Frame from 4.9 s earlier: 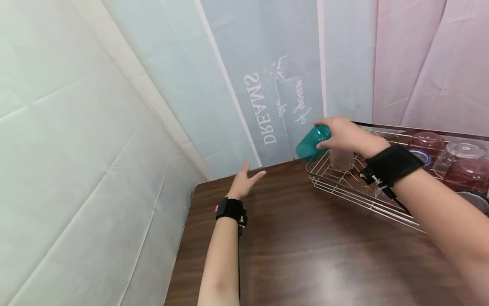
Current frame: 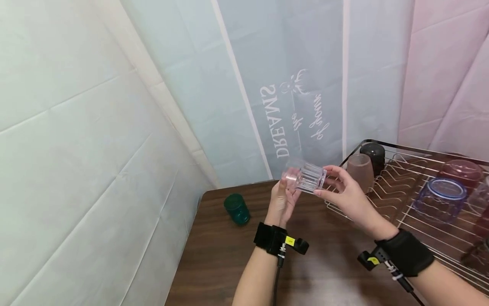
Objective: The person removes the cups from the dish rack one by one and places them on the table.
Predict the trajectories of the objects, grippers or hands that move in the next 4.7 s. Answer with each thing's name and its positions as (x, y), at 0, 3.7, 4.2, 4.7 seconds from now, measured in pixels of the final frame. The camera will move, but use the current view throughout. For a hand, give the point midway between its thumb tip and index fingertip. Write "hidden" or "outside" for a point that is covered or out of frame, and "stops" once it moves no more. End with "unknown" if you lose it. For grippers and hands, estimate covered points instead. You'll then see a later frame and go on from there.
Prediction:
small clear faceted cup: (304, 177) (267, 203) stops
smoky brown cup: (478, 254) hidden hidden (425, 183)
left hand: (294, 173) (269, 197) (271, 194) (266, 187)

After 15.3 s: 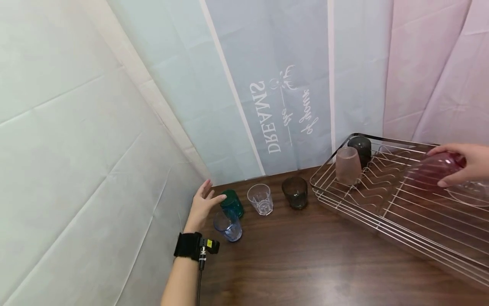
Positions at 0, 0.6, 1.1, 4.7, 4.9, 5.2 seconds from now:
slim red translucent cup: hidden (350, 164) (315, 179) (259, 220) stops
large clear faceted cup: (469, 192) (469, 192) (469, 192) hidden (452, 181) (405, 181)
left hand: (219, 188) (284, 175) (308, 175) (265, 201) (271, 200) (288, 193)

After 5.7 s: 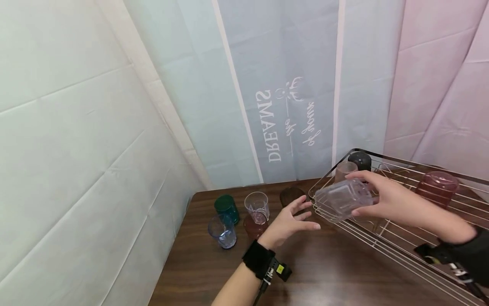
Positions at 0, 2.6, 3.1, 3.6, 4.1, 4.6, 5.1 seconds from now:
large clear faceted cup: (344, 200) (299, 234) stops
wide pink translucent cup: (437, 189) hidden hidden hidden (422, 182) (369, 180) (322, 188)
left hand: (316, 209) (304, 235) (303, 231) (301, 227) (282, 216) (282, 200) (303, 188)

